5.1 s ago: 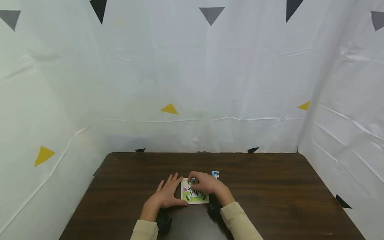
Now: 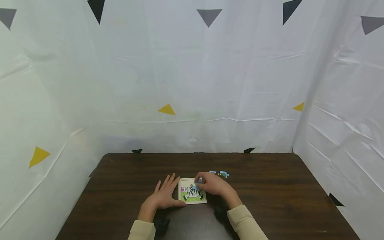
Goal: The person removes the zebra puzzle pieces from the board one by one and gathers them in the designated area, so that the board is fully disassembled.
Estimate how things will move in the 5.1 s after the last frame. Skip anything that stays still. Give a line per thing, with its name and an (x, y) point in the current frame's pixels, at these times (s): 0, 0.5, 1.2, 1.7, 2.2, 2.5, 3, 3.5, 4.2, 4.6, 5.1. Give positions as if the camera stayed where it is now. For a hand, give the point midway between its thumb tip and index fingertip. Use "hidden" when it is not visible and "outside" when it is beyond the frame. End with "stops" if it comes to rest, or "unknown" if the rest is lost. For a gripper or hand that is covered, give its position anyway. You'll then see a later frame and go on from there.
blue and green corner piece: (200, 182) (200, 183) (199, 183) (199, 182) (200, 180) (204, 176) (216, 169) (227, 168) (234, 172) stops
right hand: (197, 181) (196, 184) (196, 183) (196, 182) (197, 179) (201, 176) (213, 169) (223, 167) (231, 172) stops

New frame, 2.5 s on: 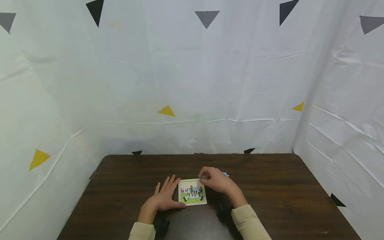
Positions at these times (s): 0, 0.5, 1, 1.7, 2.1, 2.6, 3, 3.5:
blue and green corner piece: (203, 177) (216, 171) (227, 169) (234, 173) (233, 175) stops
right hand: (201, 177) (213, 170) (223, 168) (231, 173) (233, 172) (234, 173) (231, 168) (199, 179)

